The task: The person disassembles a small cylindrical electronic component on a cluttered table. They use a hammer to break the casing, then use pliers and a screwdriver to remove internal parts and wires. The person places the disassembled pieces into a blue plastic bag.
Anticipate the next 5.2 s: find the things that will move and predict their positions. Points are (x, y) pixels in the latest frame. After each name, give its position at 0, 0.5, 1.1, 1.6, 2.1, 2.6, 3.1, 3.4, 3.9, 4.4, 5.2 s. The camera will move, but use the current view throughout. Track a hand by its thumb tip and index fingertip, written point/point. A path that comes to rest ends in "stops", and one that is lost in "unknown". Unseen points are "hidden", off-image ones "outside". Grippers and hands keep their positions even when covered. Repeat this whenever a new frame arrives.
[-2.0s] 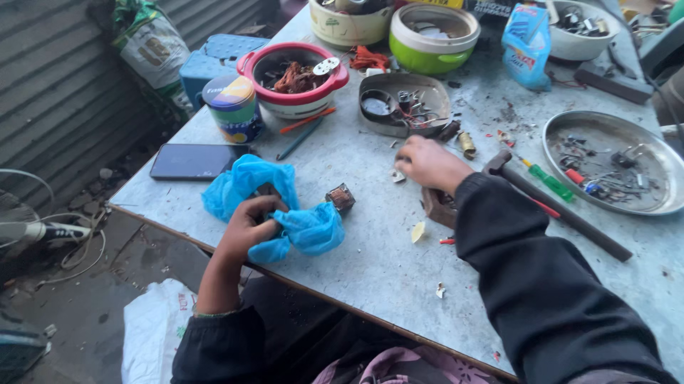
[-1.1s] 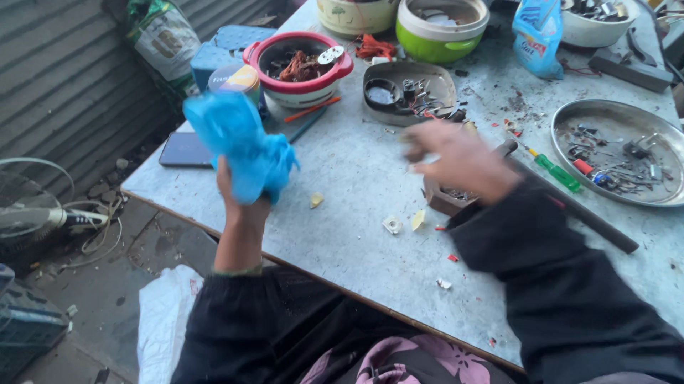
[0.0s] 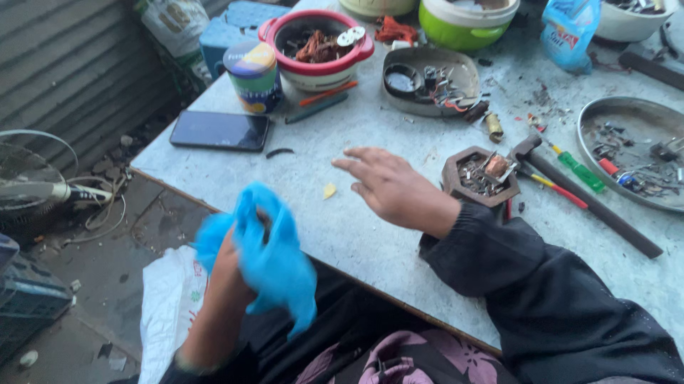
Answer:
blue plastic bag: (267, 256) (351, 345) (343, 304) (405, 219) (391, 140) (433, 150) (411, 205) (512, 218) (547, 194) (518, 268) (654, 281)
curved black strip: (280, 151) (280, 151) (280, 151) (280, 151) (296, 152) (321, 179) (329, 176) (340, 179) (362, 190) (385, 201) (385, 198)
bunch of yellow tape scraps: hidden hidden (285, 324) (261, 275) hidden hidden hidden (335, 189) (337, 214) (372, 224) (363, 220)
left hand: (263, 228)/(268, 213) (366, 299)/(368, 289) (285, 280)/(301, 278) (276, 279)/(272, 266) (285, 178)/(287, 162) (314, 193)/(319, 176) (321, 189)/(326, 171) (338, 193)/(340, 175) (363, 211)/(371, 190) (395, 233)/(400, 208) (495, 227)/(528, 200)
right hand: (359, 187)/(344, 160) (337, 277)/(319, 227) (406, 255)/(365, 222) (432, 197)/(412, 181) (374, 140)/(393, 110) (430, 137)/(412, 109) (412, 194)/(388, 167) (506, 221)/(472, 200) (566, 189)/(538, 147) (547, 256)/(519, 214) (683, 267)/(653, 222)

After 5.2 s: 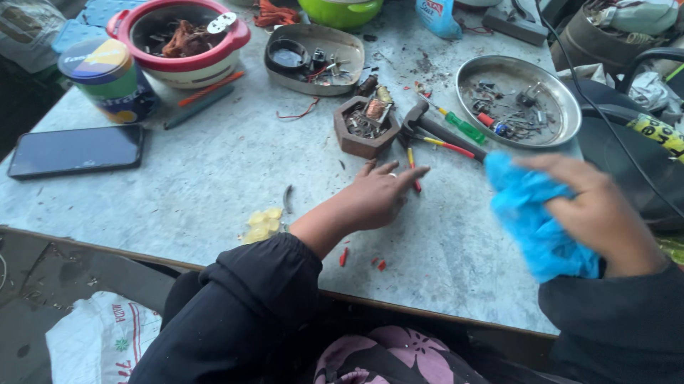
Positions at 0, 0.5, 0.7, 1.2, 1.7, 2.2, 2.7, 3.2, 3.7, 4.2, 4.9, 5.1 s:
blue plastic bag: (534, 219) (466, 211) (471, 221) outside outside (641, 188) (549, 216) (500, 214) (426, 182) (408, 247) (298, 208) (264, 221)
bunch of yellow tape scraps: (262, 225) (262, 225) (262, 225) (262, 225) (262, 225) (262, 225) (262, 225) (262, 225) (262, 225) (262, 225) (262, 225) (240, 230)
thin red wire: (299, 113) (299, 113) (299, 113) (299, 113) (299, 113) (299, 113) (315, 99) (335, 51) hidden hidden hidden hidden
left hand: (401, 200)/(425, 167) (381, 217)/(391, 203) (388, 227)/(400, 198) (439, 322)/(460, 295) (481, 248)/(497, 194) (382, 137)/(391, 131) (305, 112)/(299, 104) (342, 104)/(330, 79) (290, 236)/(260, 180) (233, 337)/(224, 307) (197, 276)/(217, 257) (195, 278)/(217, 256)
right hand: (553, 200)/(524, 166) (473, 200)/(450, 166) (455, 190)/(430, 167) (611, 140)/(606, 107) (603, 146)/(596, 115) (557, 167)/(545, 142) (549, 192)/(533, 173) (517, 202)/(495, 170) (419, 171)/(403, 137) (416, 235)/(380, 205) (293, 189)/(265, 174) (259, 205)/(227, 195)

